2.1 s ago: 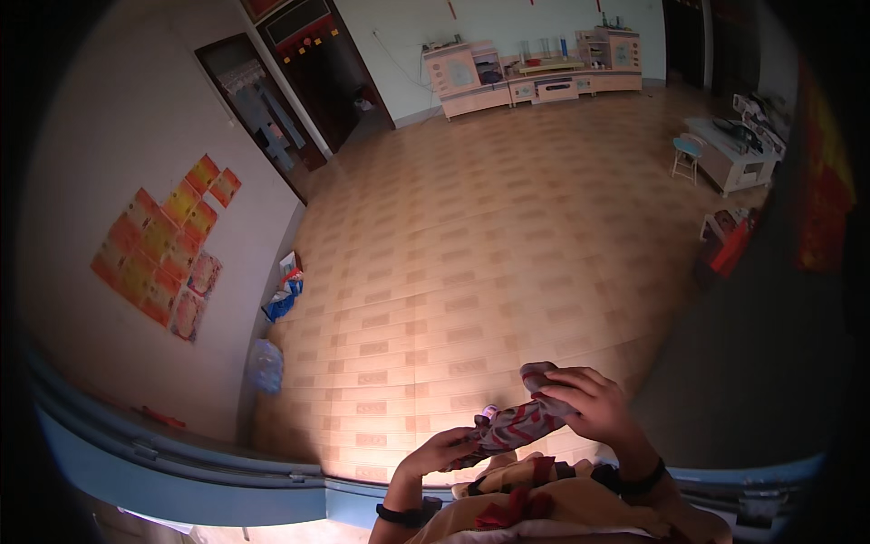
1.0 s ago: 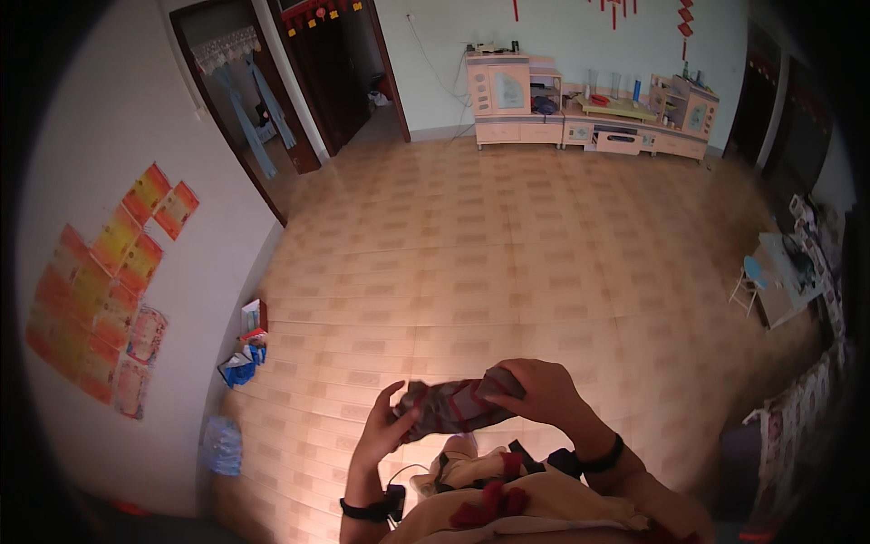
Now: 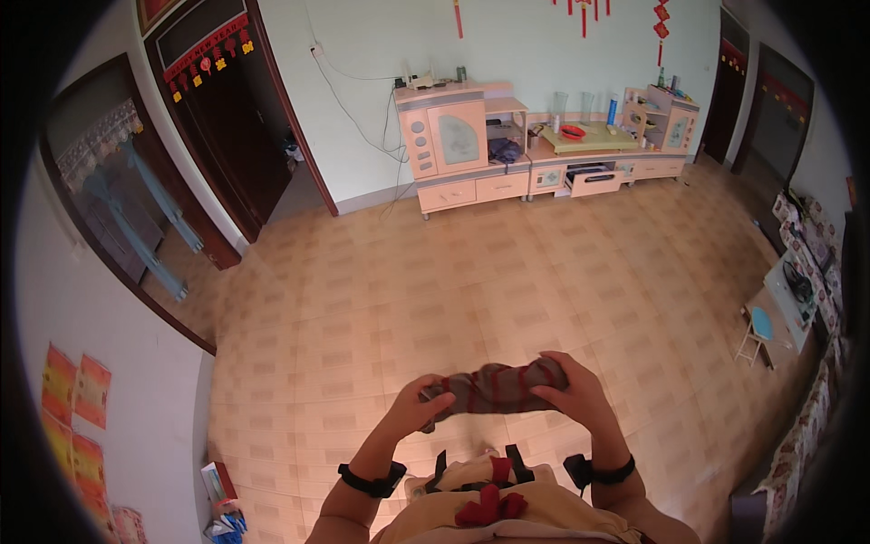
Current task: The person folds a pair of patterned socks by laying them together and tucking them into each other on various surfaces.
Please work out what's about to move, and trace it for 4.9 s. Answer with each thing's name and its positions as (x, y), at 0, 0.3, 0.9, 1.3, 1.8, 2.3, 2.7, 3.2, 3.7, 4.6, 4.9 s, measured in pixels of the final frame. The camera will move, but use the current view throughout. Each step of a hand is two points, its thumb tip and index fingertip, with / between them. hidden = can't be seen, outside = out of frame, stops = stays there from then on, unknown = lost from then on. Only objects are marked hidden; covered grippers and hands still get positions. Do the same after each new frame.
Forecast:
grey cloth with red stripes: (495, 389) (452, 315) (489, 192) (482, 139) (451, 112) (442, 100) (415, 102) (453, 96) (468, 91) (446, 96) (417, 102)
left hand: (453, 394)/(449, 382) (407, 317)/(422, 326) (468, 198)/(476, 192) (460, 147)/(465, 140) (432, 120)/(436, 114) (426, 105)/(431, 101) (405, 108)/(406, 105) (446, 101)/(446, 96) (460, 97)/(463, 93) (437, 101)/(440, 98) (408, 107)/(411, 104)
right hand: (533, 391)/(544, 355) (483, 298)/(484, 274) (510, 189)/(519, 184) (493, 133)/(499, 130) (464, 107)/(467, 103) (459, 101)/(455, 94) (419, 104)/(418, 100) (461, 99)/(458, 95) (475, 91)/(473, 88) (452, 100)/(451, 95) (423, 104)/(423, 100)

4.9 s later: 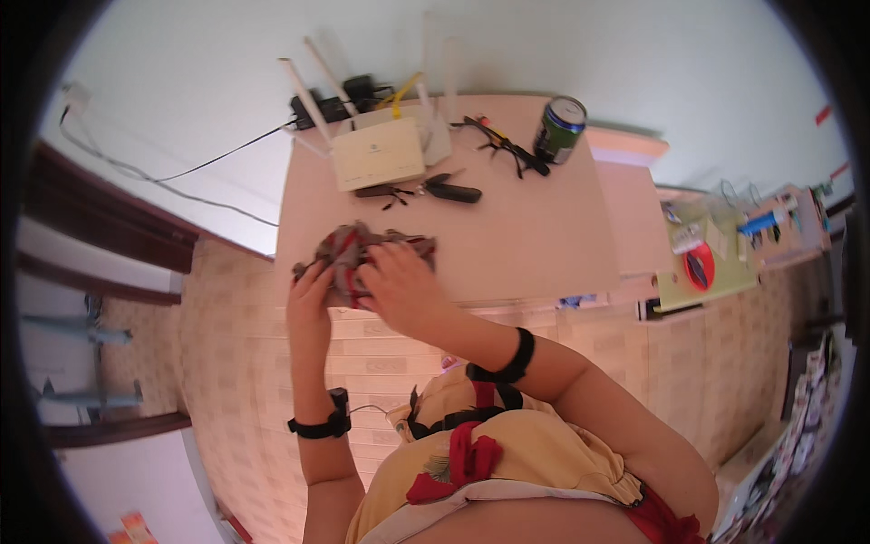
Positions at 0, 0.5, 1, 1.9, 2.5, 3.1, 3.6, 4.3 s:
grey cloth with red stripes: (351, 260) (391, 269) (575, 227) (558, 249) (591, 233) (628, 244) (606, 184) (604, 216)
left hand: (321, 290)/(331, 268) (350, 296)/(361, 270) (560, 265)/(564, 236) (536, 288)/(543, 259) (575, 278)/(579, 249) (609, 271)/(613, 253) (579, 194)/(582, 180) (601, 264)/(597, 244)
right hand: (368, 296)/(369, 271) (412, 303)/(413, 280) (599, 249)/(599, 230) (580, 268)/(581, 249) (612, 251)/(612, 234) (647, 247)/(644, 237) (625, 200)/(626, 190) (612, 206)/(606, 190)

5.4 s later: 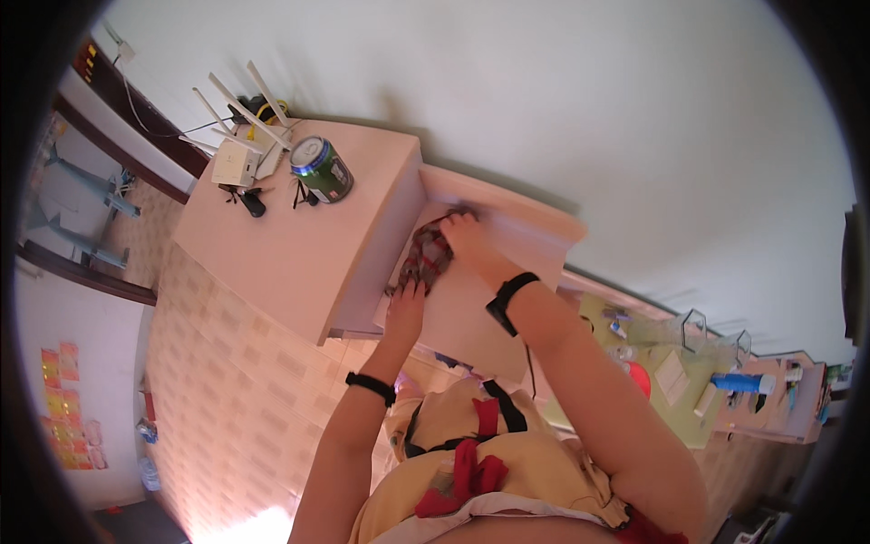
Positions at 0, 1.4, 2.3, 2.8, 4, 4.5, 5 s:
grey cloth with red stripes: (428, 254) (478, 251) (428, 271) (486, 286) (497, 240) (493, 298) (413, 271)
left hand: (412, 305)/(419, 281) (444, 269)/(453, 250) (403, 315)/(409, 288) (448, 317)/(461, 305) (470, 283)/(482, 267) (461, 307)/(470, 295) (407, 322)/(405, 298)
right hand: (452, 240)/(448, 229) (510, 259)/(512, 245) (453, 276)/(448, 259) (524, 292)/(509, 282) (518, 226)/(512, 220) (527, 325)/(517, 299) (433, 253)/(410, 245)

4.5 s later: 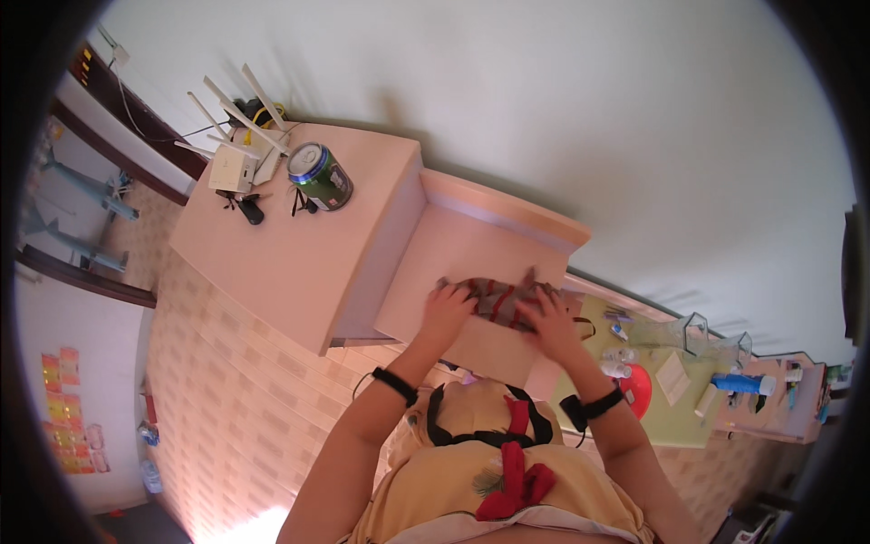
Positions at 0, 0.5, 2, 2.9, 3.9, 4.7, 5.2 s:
grey cloth with red stripes: (498, 302) (417, 273) (476, 343) (500, 267) (476, 345) (486, 249) (449, 264)
left hand: (466, 311)/(475, 299) (411, 326)/(408, 301) (436, 343)/(453, 332) (464, 273)/(475, 259) (439, 353)/(452, 338) (458, 238)/(464, 229) (424, 289)/(419, 269)
right hand: (531, 329)/(522, 303) (437, 255)/(414, 247) (491, 380)/(500, 363) (519, 291)/(526, 272) (491, 380)/(497, 363) (494, 286)/(497, 256) (474, 289)/(462, 266)

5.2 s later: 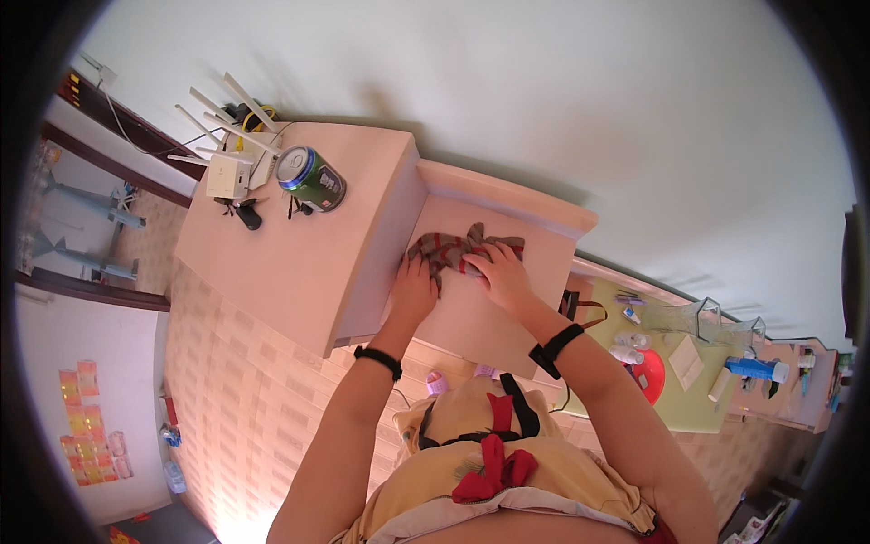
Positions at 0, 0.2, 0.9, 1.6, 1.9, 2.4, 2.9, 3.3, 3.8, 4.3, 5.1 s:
grey cloth with red stripes: (454, 253) (440, 286) (497, 331) (292, 291) (304, 268) (300, 300) (274, 285) (219, 260) (217, 258) (237, 231) (211, 250)
left hand: (430, 280)/(423, 259) (423, 320)/(416, 301) (466, 343)/(478, 333) (272, 304)/(277, 275) (289, 295)/(293, 264) (287, 307)/(291, 291) (261, 293)/(268, 280) (210, 265)/(213, 254) (209, 263)/(213, 252) (229, 232)/(238, 215) (197, 258)/(203, 253)
right hand: (481, 278)/(467, 255) (474, 309)/(454, 294) (526, 353)/(513, 334) (322, 313)/(298, 297) (320, 281)/(306, 261) (309, 334)/(305, 306) (284, 318)/(274, 288) (225, 287)/(219, 267) (223, 284)/(216, 261) (237, 244)/(241, 221) (218, 269)/(216, 245)

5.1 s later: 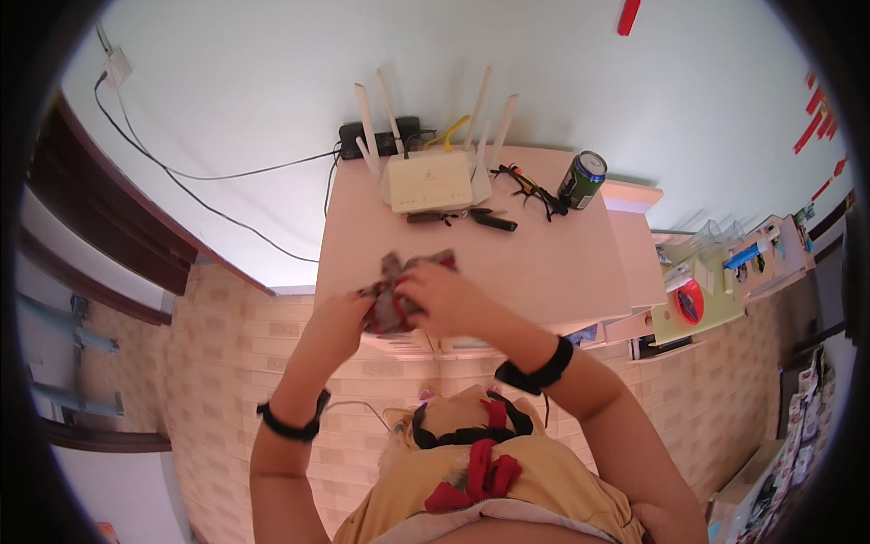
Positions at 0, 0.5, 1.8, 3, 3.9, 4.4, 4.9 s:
grey cloth with red stripes: (391, 298) (454, 290) (361, 222) (534, 275) (469, 293) (551, 289) (606, 296)
left hand: (362, 317)/(371, 309) (432, 302)/(444, 276) (341, 194)/(355, 178) (504, 295)/(510, 274) (424, 306)/(443, 279) (504, 299)/(524, 272) (576, 306)/(594, 284)
right hand: (413, 319)/(400, 289) (472, 317)/(469, 276) (367, 283)/(357, 240) (561, 280)/(554, 249) (484, 331)/(492, 303) (564, 327)/(574, 302) (617, 327)/(624, 303)

